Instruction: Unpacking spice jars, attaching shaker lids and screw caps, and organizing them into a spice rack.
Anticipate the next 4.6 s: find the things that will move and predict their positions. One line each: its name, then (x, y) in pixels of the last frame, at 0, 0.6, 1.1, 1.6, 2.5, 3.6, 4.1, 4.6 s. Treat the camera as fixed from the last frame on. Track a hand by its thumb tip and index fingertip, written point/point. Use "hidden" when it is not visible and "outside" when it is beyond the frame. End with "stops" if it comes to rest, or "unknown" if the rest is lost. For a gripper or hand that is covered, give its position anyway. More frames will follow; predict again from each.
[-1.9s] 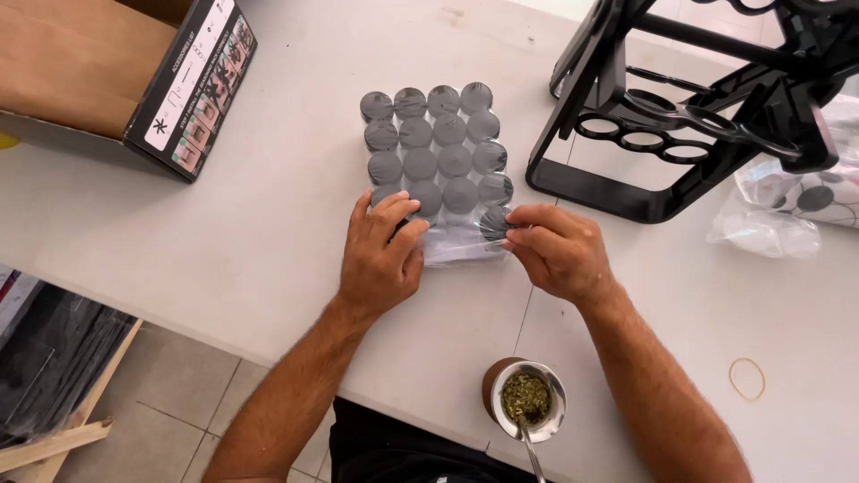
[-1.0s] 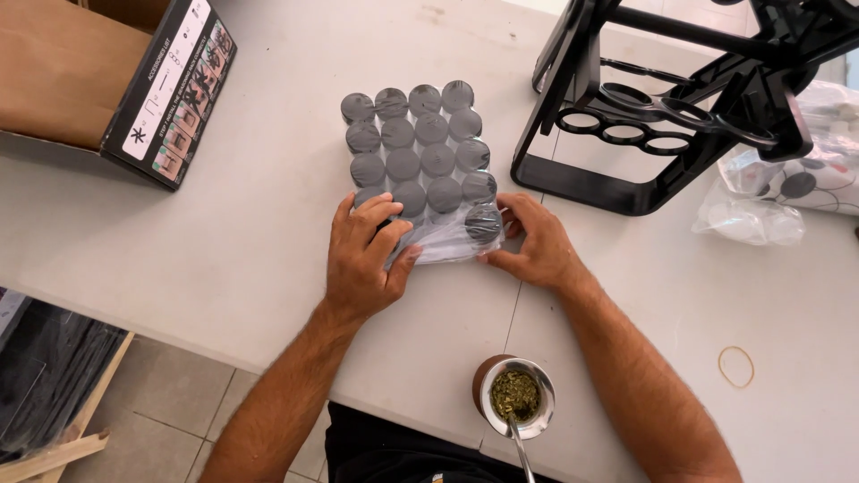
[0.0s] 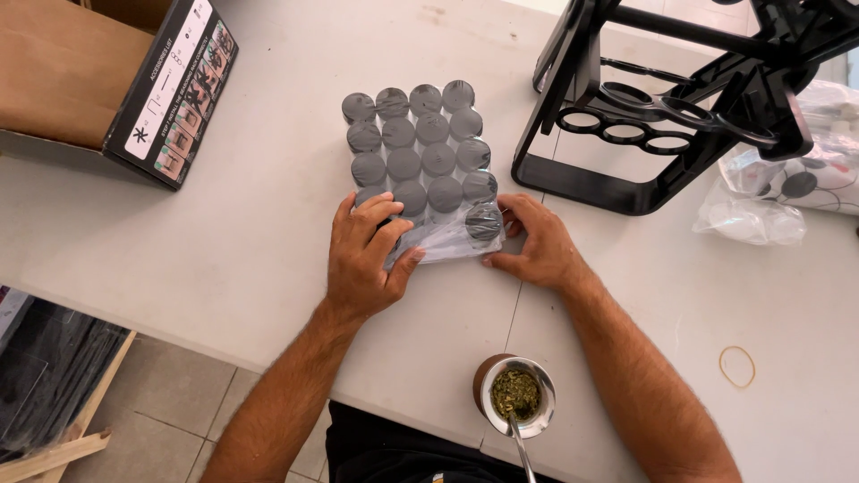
plastic-wrapped tray of spice jars: (419, 166) (419, 166) (419, 166) (418, 166) (416, 168) (440, 175) (434, 170) (435, 170)
left hand: (422, 249)/(411, 229) (422, 249)/(411, 229) (421, 250)/(411, 227) (421, 249)/(410, 228) (406, 238)/(399, 224) (482, 246)/(480, 243) (475, 225)/(469, 224) (471, 207)/(465, 211)
right hand: (478, 262)/(491, 204) (477, 260)/(490, 203) (477, 260)/(490, 202) (477, 260)/(490, 203) (479, 272)/(485, 215) (484, 271)/(483, 228) stops

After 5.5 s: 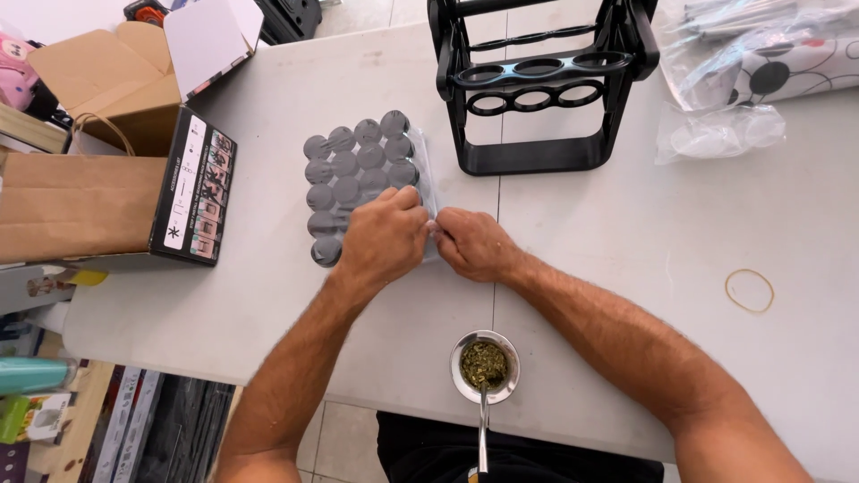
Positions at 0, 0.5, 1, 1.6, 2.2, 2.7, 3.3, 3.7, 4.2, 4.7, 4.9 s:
left hand: (428, 221)/(420, 225) (426, 212)/(423, 212) (389, 260)/(369, 214) (354, 283)/(300, 234) (331, 276)/(305, 233) (324, 272)/(310, 220) (324, 265)/(322, 234) (321, 261)/(327, 231) (322, 254)/(325, 236) (331, 260)/(329, 243) (369, 271)/(364, 252)
right hand: (437, 231)/(445, 237) (438, 229)/(446, 235) (456, 204)/(460, 220) (447, 213)/(454, 214) (451, 211)/(452, 218) (454, 210)/(451, 216) (450, 215)/(447, 209) (444, 217)/(438, 214) (443, 212)/(441, 212) (446, 196)/(450, 202) (470, 175)/(471, 177)

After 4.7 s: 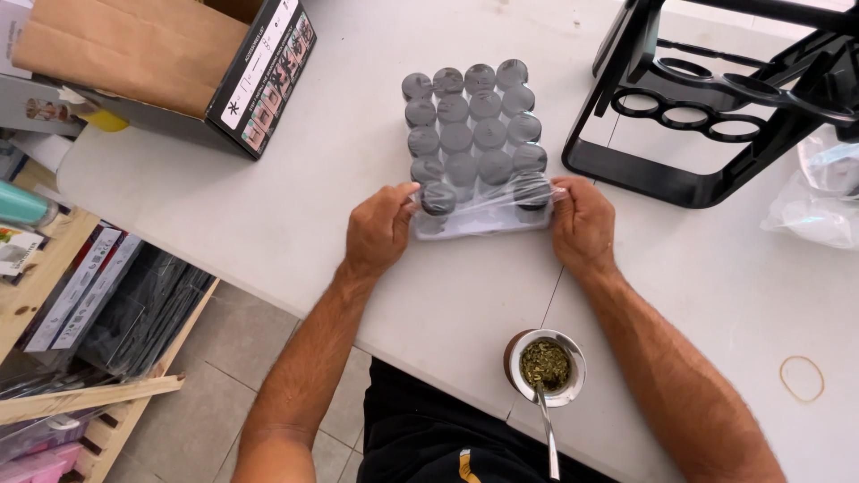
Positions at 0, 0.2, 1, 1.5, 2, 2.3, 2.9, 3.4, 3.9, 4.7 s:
left hand: (416, 203)/(419, 186) (455, 230)/(457, 208) (401, 191)/(378, 150) (419, 184)/(399, 121) (420, 196)/(397, 137) (411, 193)/(398, 137) (408, 192)/(397, 139) (408, 191)/(397, 139) (407, 193)/(396, 139) (468, 216)/(466, 171)
right hand: (560, 182)/(553, 189) (583, 169)/(580, 171) (591, 191)/(601, 188) (570, 186)/(581, 186) (571, 183)/(578, 172) (572, 184)/(580, 175) (571, 184)/(578, 175) (567, 185)/(575, 181) (567, 186)/(572, 188) (532, 211)/(537, 236)

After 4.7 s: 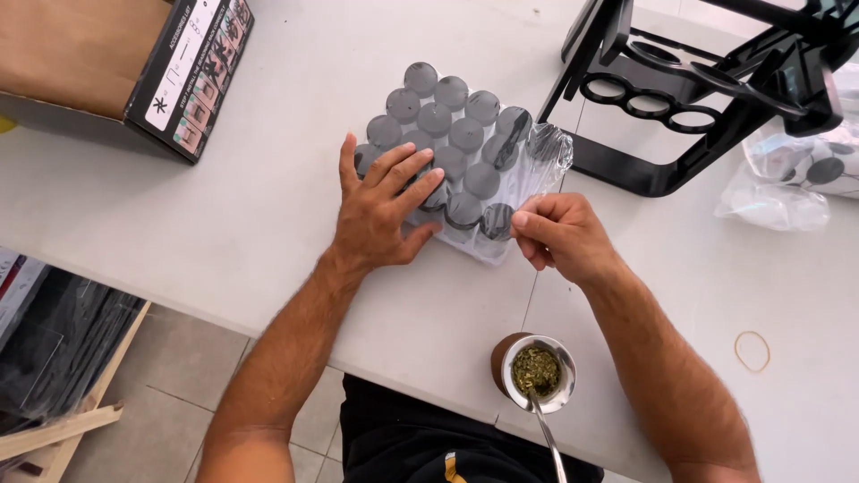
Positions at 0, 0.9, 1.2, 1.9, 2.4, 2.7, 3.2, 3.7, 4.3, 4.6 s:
plastic-wrapped tray of spice jars: (463, 158) (453, 152) (454, 151) (454, 151) (447, 145) (416, 128) (414, 119) stops
clear glass spice jar: hidden hidden hidden (523, 203) (541, 196) (557, 193) (553, 221) (537, 230) (547, 235) (545, 238)
black screw cap: hidden hidden hidden (528, 192) (547, 187) (607, 185) (588, 210) (576, 227) (607, 218) (593, 233)
left hand: (446, 223)/(442, 176) (470, 213)/(446, 179) (466, 214)/(446, 178) (464, 217)/(447, 176) (445, 211)/(432, 166) (382, 170)/(371, 131) (531, 233)/(543, 207) (531, 243)/(534, 223) (563, 267)/(564, 222) (561, 271)/(561, 226)
right hand: (514, 216)/(519, 241) (518, 221)/(514, 239) (510, 227)/(509, 243) (506, 215)/(541, 148) (513, 206)/(575, 143) (582, 207)/(594, 155) (565, 200)/(569, 211) (565, 245)/(557, 195) (595, 238)/(602, 198) (591, 255)/(594, 216)

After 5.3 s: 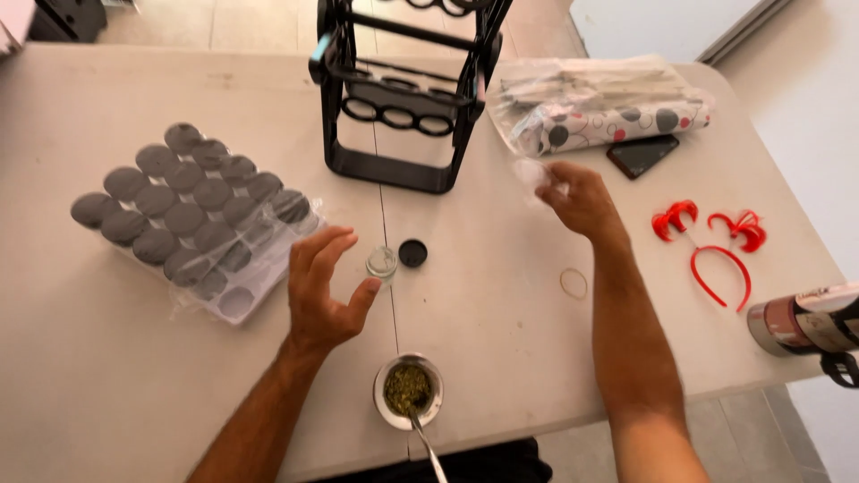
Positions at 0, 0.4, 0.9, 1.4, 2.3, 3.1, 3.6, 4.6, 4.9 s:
small clear plastic bag: (537, 174) (455, 218) (408, 173) (410, 170) (429, 182) (425, 209) (428, 218) (432, 212) (427, 226)
bunch of translucent shaker lids: (534, 174) (450, 223) (398, 168) (402, 159) (420, 167) (422, 180) (421, 199) hidden hidden
left hand: (381, 281)/(355, 237) (430, 207)/(427, 193) (353, 164)/(349, 147) (353, 152)/(357, 166) (435, 218)/(413, 160) (392, 185)/(439, 174) (425, 219)/(418, 218) (434, 197)/(442, 200) (430, 196)/(438, 212)
right hand: (539, 191)/(542, 175) (468, 210)/(447, 177) (452, 209)/(468, 166) (473, 169)/(482, 130) (473, 192)/(497, 150) (445, 220)/(455, 188) (441, 218)/(439, 209) (428, 212)/(440, 216) (435, 214)/(445, 234)

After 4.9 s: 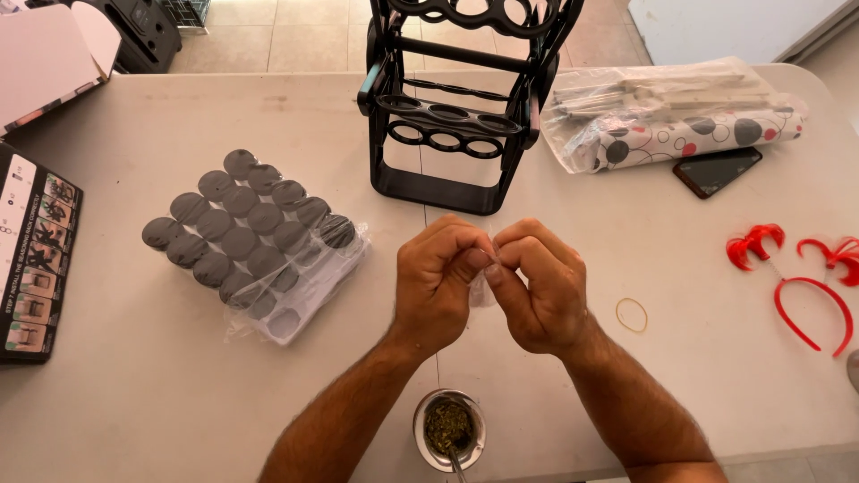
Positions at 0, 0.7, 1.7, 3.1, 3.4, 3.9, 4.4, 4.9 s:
small clear plastic bag: (482, 275) (484, 234) (486, 239) (500, 263) (533, 254) (589, 217) (606, 224) (606, 224)
bunch of translucent shaker lids: hidden (483, 250) (453, 225) (461, 250) (456, 243) stops
translucent round shaker lid: hidden hidden hidden hidden hidden (515, 278) (471, 278) (408, 290)
left hand: (487, 242)/(494, 257) (499, 297)/(461, 162) (421, 243)/(460, 199) (455, 217)/(469, 214) (482, 228)/(497, 234) (438, 300)/(397, 238) (442, 320)/(424, 282) (433, 316)/(425, 281)
right hand: (490, 258)/(499, 278) (533, 231)/(534, 239) (502, 250)/(499, 244) (506, 300)/(520, 269) (504, 295)/(525, 251) (607, 246)/(620, 243) (480, 284)/(476, 266) (443, 289)/(442, 262)

